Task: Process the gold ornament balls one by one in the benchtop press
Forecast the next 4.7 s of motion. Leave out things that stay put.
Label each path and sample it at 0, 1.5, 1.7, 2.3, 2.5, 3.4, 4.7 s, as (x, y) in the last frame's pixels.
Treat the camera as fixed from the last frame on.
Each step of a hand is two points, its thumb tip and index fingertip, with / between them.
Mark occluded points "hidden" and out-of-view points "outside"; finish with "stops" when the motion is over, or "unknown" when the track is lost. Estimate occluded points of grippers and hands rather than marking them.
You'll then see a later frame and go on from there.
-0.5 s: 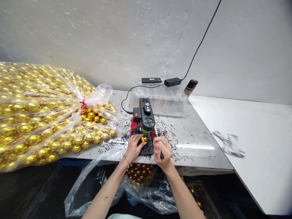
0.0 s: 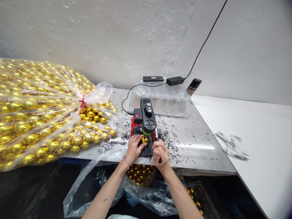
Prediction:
press lever with black handle: (160, 158) (169, 152) (167, 153) (166, 154) (165, 155) (169, 150) (159, 158)
gold ornament ball: (145, 140) (146, 176) hidden hidden hidden hidden hidden
left hand: (146, 143)/(145, 137) (144, 180)/(146, 167) (132, 168)/(134, 158) (116, 116)/(115, 115) (114, 113)/(114, 115) (143, 141)/(141, 134) (145, 144)/(144, 138)
right hand: (156, 152)/(152, 155) (162, 139)/(158, 146) (161, 141)/(159, 150) (160, 142)/(157, 150) (159, 143)/(157, 151) (162, 138)/(159, 148) (156, 152)/(153, 154)

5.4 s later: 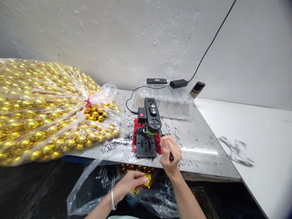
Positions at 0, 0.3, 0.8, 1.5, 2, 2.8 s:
press lever with black handle: (170, 156) (169, 156) (169, 157) (168, 158) (162, 160) (171, 153)
gold ornament ball: hidden (135, 185) (134, 142) (146, 142) (147, 142) (138, 169)
left hand: (148, 176)/(147, 181) (139, 181)/(141, 174) (137, 142)/(137, 138) (149, 145)/(147, 139) (149, 145)/(148, 139) (139, 178)/(140, 166)
right hand: (165, 143)/(162, 152) (163, 144)/(162, 154) (163, 144)/(160, 153) (162, 147)/(159, 154) (160, 153)/(155, 156) (165, 141)/(162, 152)

